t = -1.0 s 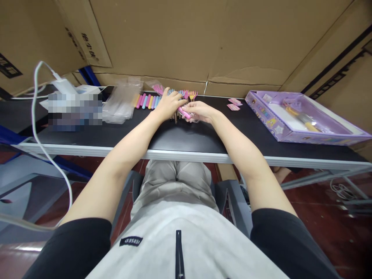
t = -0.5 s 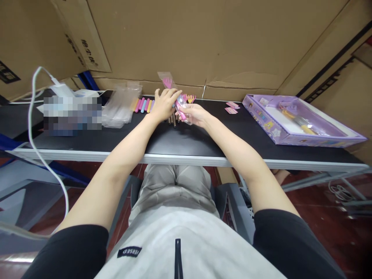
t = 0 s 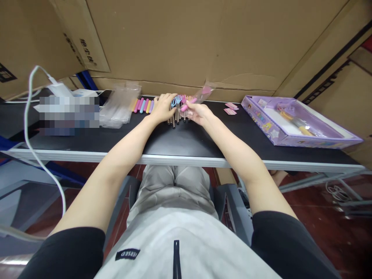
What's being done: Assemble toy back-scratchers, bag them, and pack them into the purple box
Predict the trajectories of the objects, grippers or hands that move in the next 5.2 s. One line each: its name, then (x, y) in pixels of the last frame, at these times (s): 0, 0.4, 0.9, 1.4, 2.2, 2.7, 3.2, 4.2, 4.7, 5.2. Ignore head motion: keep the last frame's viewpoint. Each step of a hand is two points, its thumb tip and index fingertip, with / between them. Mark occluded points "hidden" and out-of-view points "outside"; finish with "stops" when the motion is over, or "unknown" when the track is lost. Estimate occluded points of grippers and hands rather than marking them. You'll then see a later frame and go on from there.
pink back-scratcher in clear bag: (195, 100) (201, 105) (191, 103) (194, 99) (174, 111) stops
pink header card: (230, 112) (230, 112) (230, 112) (230, 112) (230, 112) (230, 112) (230, 112) (229, 112) (222, 107) (197, 98)
left hand: (175, 108)/(179, 95) (174, 108)/(178, 98) (184, 102)/(184, 106) (179, 108)/(181, 104) (163, 114)/(164, 108) (174, 117)/(184, 108) (171, 116)/(182, 107) (171, 116)/(182, 107) (170, 116)/(182, 108) (173, 115)/(183, 111)
right hand: (182, 100)/(186, 104) (188, 104)/(189, 108) (181, 104)/(184, 107) (186, 99)/(187, 102) (195, 107)/(194, 105) (194, 106)/(193, 105) unknown

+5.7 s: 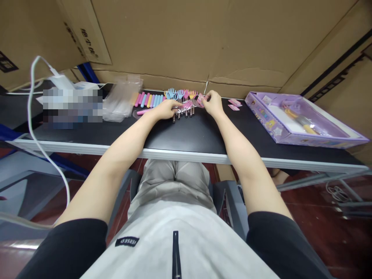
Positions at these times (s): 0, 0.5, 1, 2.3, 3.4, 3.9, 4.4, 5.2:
pink back-scratcher in clear bag: (173, 108) (163, 110) (161, 111) stops
left hand: (175, 111)/(185, 107) (194, 107)/(197, 100) (196, 110)/(197, 101) (199, 111)/(195, 96) (201, 110)/(196, 99) stops

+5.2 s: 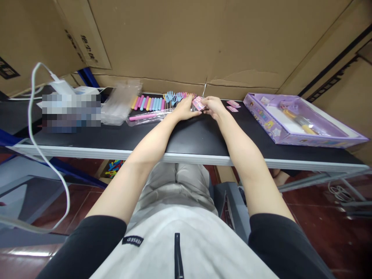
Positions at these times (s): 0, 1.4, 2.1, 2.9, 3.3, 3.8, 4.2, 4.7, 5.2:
pink back-scratcher in clear bag: (159, 115) (159, 115) (159, 114) (158, 114) (158, 114) (159, 114) (175, 108) (165, 77) (164, 93)
pink header card: (198, 103) (197, 103) (197, 103) (195, 104) (194, 102) (194, 102) (203, 98) (150, 25) (136, 75)
left hand: (198, 114)/(197, 102) (198, 114)/(196, 102) (197, 113)/(195, 100) (200, 112)/(195, 102) (200, 111)/(195, 96) (201, 109)/(195, 92) (185, 106)/(182, 102) (159, 66)/(161, 69) (155, 85)/(153, 87)
right hand: (199, 103)/(202, 102) (199, 104)/(204, 99) (199, 104)/(201, 103) (190, 102)/(197, 101) (198, 89)/(199, 92) (194, 103)/(196, 103) (204, 98)/(205, 97) (180, 98)/(184, 103) (180, 112)/(183, 108)

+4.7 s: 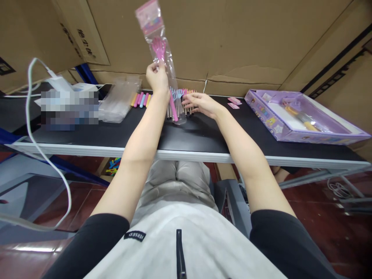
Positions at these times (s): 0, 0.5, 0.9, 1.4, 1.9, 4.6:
pink back-scratcher in clear bag: (165, 74) (164, 90) (165, 90) (165, 90) (164, 90) hidden
pink header card: (149, 18) (135, 71) (137, 75) (136, 76) (135, 76) hidden
left hand: (159, 62)/(161, 65) (155, 82)/(153, 83) (153, 80)/(152, 83) (151, 81)/(151, 83) (150, 81)/(153, 83) (187, 99)/(188, 103)
right hand: (181, 95)/(185, 100) (180, 109)/(184, 105) (181, 104)/(188, 103) (182, 101)/(189, 101) (182, 96)/(190, 99) (276, 98)/(288, 93)

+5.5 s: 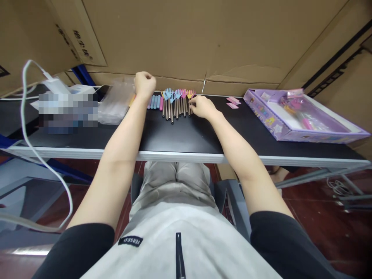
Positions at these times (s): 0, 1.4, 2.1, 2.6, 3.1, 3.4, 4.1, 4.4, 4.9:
pink handle sleeve: (162, 103) (162, 99) (163, 94) (165, 88) (165, 85) (165, 84) (174, 100) (178, 104) (178, 105)
pink claw on metal rod: (184, 102) (184, 102) (184, 102) (185, 102) (187, 101) (187, 98) (205, 92) (207, 95) (213, 95)
left hand: (151, 82)/(155, 83) (165, 104)/(161, 101) (164, 94)/(161, 96) (166, 93)/(166, 93) unknown
right hand: (192, 107)/(188, 104) (184, 108)/(186, 108) (186, 108)/(186, 106) (184, 108)/(186, 105) (186, 103)/(187, 103) (187, 100)/(189, 99) (199, 82)/(193, 91) (207, 81)/(195, 90) (218, 78)/(204, 88)

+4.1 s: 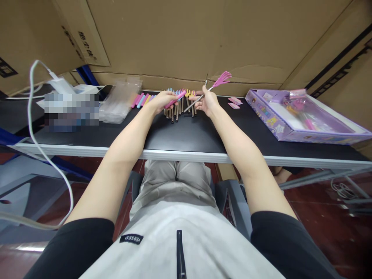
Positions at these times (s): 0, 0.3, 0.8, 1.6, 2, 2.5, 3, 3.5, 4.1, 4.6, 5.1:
pink handle sleeve: (176, 99) (180, 104) (180, 104) (183, 101) (186, 103) (188, 102) (187, 100) (189, 101) (194, 99) (191, 107) (204, 111)
pink claw on metal rod: (207, 91) (209, 94) (215, 95) (216, 96) (214, 97) (208, 98) (210, 91) (209, 94) (212, 88) (197, 91) (203, 101)
left hand: (179, 99)/(177, 99) (183, 104)/(178, 106) (181, 105)/(179, 107) (186, 101)/(179, 105) (190, 103)/(183, 106) (194, 101)/(183, 105) (189, 98)/(182, 103) (190, 100)/(185, 105) (196, 97)/(191, 104) (191, 105)/(191, 102) (181, 104)/(183, 108)
right hand: (201, 81)/(194, 90) (209, 81)/(197, 90) (219, 78)/(206, 87) (218, 83)/(206, 90) (209, 89)/(197, 92) (197, 85)/(189, 96) (210, 79)/(196, 86) (206, 88)/(193, 91) (210, 79)/(194, 88) (190, 98)/(189, 104) (202, 107)/(200, 110)

